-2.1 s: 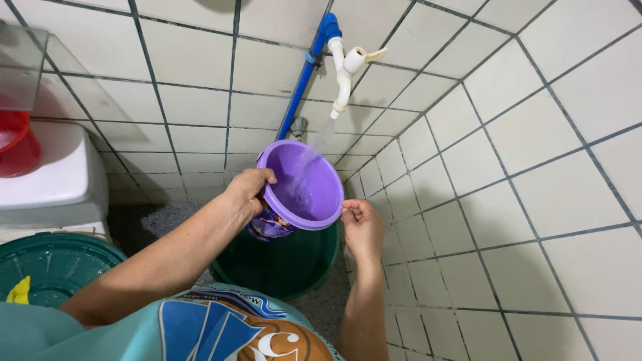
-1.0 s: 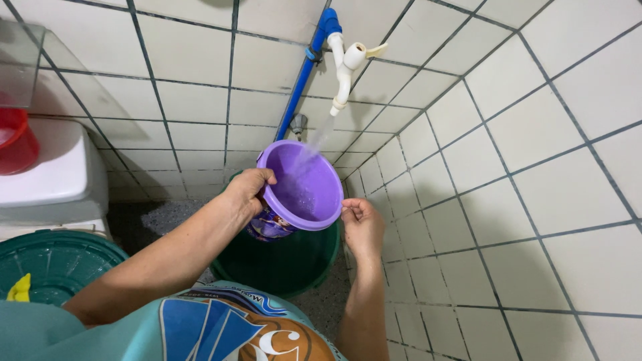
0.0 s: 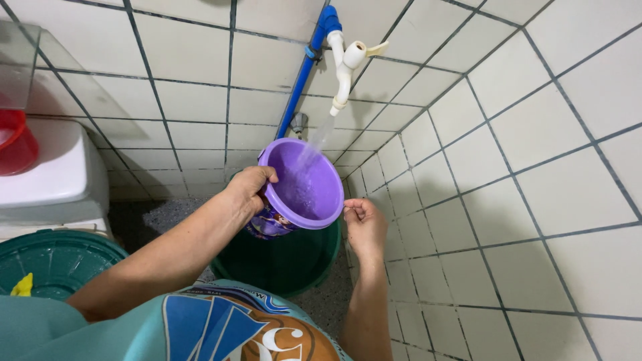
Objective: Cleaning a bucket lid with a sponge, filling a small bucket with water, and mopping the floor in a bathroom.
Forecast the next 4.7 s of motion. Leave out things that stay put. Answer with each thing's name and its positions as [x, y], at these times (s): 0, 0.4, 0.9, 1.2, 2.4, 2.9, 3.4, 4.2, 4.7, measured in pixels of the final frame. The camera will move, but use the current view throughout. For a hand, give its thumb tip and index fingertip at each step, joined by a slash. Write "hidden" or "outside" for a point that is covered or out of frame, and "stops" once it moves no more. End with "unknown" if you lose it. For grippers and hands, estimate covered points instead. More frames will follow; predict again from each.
small purple bucket: [298, 188] [299, 187] [298, 187] [297, 187] [292, 186] [293, 186] [291, 175] [287, 159] [281, 170]
cream faucet handle: [376, 49] [376, 49] [376, 49] [376, 49] [376, 49] [376, 49] [361, 39] [334, 35] [327, 45]
left hand: [282, 182]/[276, 175] [284, 182]/[277, 175] [281, 183]/[274, 175] [281, 183]/[274, 175] [279, 180]/[273, 174] [277, 180]/[273, 175] [277, 171]/[272, 167] [262, 162]/[262, 154] [254, 176]/[252, 171]
right hand: [348, 212]/[345, 205] [347, 211]/[345, 205] [348, 210]/[346, 205] [346, 210]/[344, 204] [343, 202]/[341, 197] [364, 162]/[363, 156] [368, 69]/[375, 34] [340, 59]/[339, 21] [314, 103]/[312, 84]

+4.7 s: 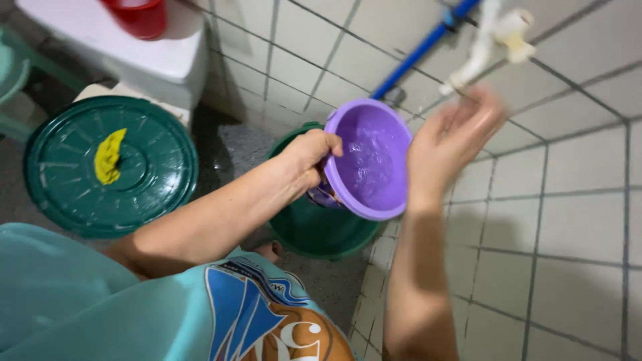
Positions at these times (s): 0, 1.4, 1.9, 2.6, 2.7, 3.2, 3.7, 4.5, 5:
small purple bucket: [367, 160] outside [33, 176] outside outside [104, 227] [161, 208] [171, 204] [116, 203]
red water dipper: [136, 14] [136, 14] [136, 14] [136, 14] [136, 14] [136, 14] [136, 14] [34, 82] [112, 196]
left hand: [338, 155]/[337, 148] outside outside outside outside [44, 219]/[59, 220] [66, 87]/[64, 80] outside [65, 209]/[70, 181]
right hand: [453, 110]/[468, 89] [6, 238]/[37, 243] [107, 142]/[100, 144] [1, 99]/[5, 124] outside/[6, 124] [157, 219]/[160, 213] [191, 220]/[199, 212] [202, 212]/[211, 208] [149, 180]/[168, 206]

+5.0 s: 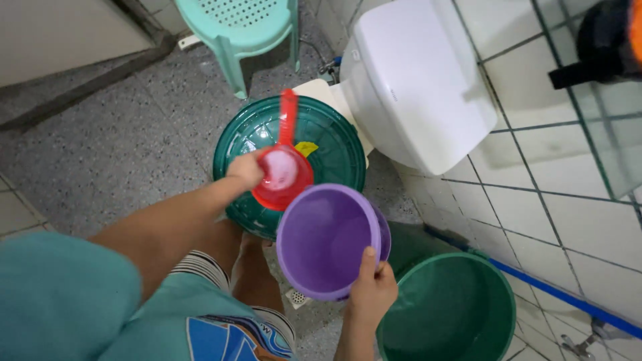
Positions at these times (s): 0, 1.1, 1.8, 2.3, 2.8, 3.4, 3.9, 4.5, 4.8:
small purple bucket: [331, 242] [318, 234] [344, 247] [335, 254] [360, 215] [364, 255] [324, 216] [335, 187] [333, 164]
red water dipper: [282, 176] [274, 178] [275, 191] [296, 184] [298, 173] [308, 124] [270, 150] [268, 138] [256, 117]
left hand: [255, 171]/[270, 148] [255, 182]/[275, 161] [236, 189]/[276, 166] [264, 189]/[267, 193] [316, 164]/[324, 158] [286, 95]/[288, 102] [279, 161]/[272, 156] [274, 150]/[273, 143] [266, 140]/[267, 133]
right hand: [373, 250]/[371, 284] [349, 240]/[358, 271] [380, 265]/[381, 286] [365, 266]/[362, 288] [403, 238]/[396, 262] [400, 276]/[397, 297] [352, 221]/[356, 244] [359, 208]/[372, 215] [346, 188]/[361, 191]

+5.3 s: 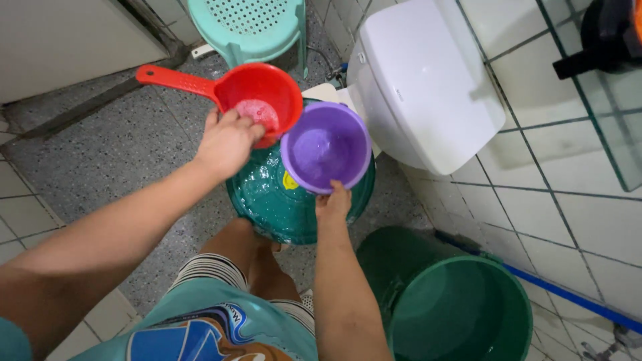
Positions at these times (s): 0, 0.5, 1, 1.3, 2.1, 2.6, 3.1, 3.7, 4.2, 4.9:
small purple bucket: [326, 147] [339, 161] [316, 134] stops
red water dipper: [259, 102] [288, 136] [318, 177] [282, 184] [295, 187] [267, 114] [263, 96] [293, 103] [298, 107] [305, 151]
left hand: [253, 137]/[257, 137] [271, 170]/[266, 168] [276, 207]/[303, 188] [244, 151]/[244, 151] [237, 203]/[237, 177] [233, 158]/[230, 148] [238, 139]/[236, 135] [245, 157]/[255, 147] [242, 155]/[255, 147] [234, 144]/[246, 145]
right hand: [330, 178]/[342, 180] [356, 175]/[369, 177] [335, 194]/[344, 176] [313, 191]/[319, 173] [350, 162]/[344, 161] [312, 158]/[312, 159] [316, 105]/[306, 99] [336, 152]/[335, 151] [328, 161]/[328, 157] [375, 139]/[374, 128]

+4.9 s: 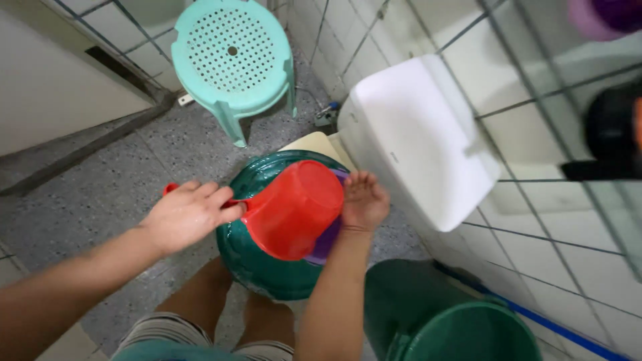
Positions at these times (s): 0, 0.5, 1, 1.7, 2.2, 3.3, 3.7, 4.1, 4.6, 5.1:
small purple bucket: [327, 237] [327, 237] [310, 217] outside hidden [292, 278] [308, 342] stops
red water dipper: [297, 209] [308, 195] [233, 164] [248, 155] [269, 164] [229, 175] [262, 185] [281, 202] [286, 205] [292, 192]
left hand: [222, 210]/[234, 209] [246, 198]/[247, 199] [217, 223]/[216, 208] [251, 188]/[250, 188] [263, 192]/[258, 192] [211, 228]/[206, 218] [218, 250]/[215, 233] [232, 264]/[231, 245] [238, 272]/[239, 248] [231, 260]/[237, 242]
right hand: [370, 186]/[367, 176] [341, 194]/[347, 177] [305, 256]/[307, 246] [313, 303]/[308, 289] [295, 314]/[301, 294] [307, 259]/[312, 256] [278, 266]/[289, 254] [311, 234]/[306, 231] [261, 189]/[255, 181] [326, 203]/[327, 206]

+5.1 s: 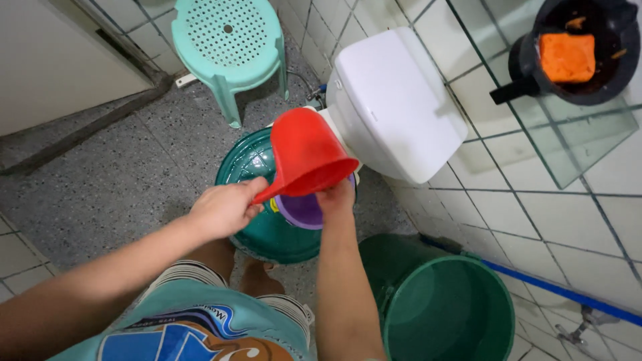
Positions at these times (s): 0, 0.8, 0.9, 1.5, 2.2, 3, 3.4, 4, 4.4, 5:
red water dipper: [309, 152] [319, 178] [316, 179] [320, 188] [302, 171] [320, 170] [325, 182] [332, 181] [420, 219] [482, 271]
left hand: [257, 211]/[261, 196] [252, 184]/[263, 183] [254, 184]/[264, 182] [262, 180]/[267, 174] [245, 178]/[257, 145] [264, 164]/[268, 160] [272, 191]/[280, 174] [286, 234]/[302, 190] [340, 270]/[352, 229] [420, 300]/[418, 294]
right hand: [338, 170]/[339, 173] [379, 177]/[382, 158] [369, 168]/[372, 150] [347, 149]/[352, 146] [349, 164]/[339, 148] [337, 182]/[358, 166] [378, 200]/[368, 182] [287, 211]/[284, 204] [368, 225]/[362, 219] [434, 283]/[423, 301]

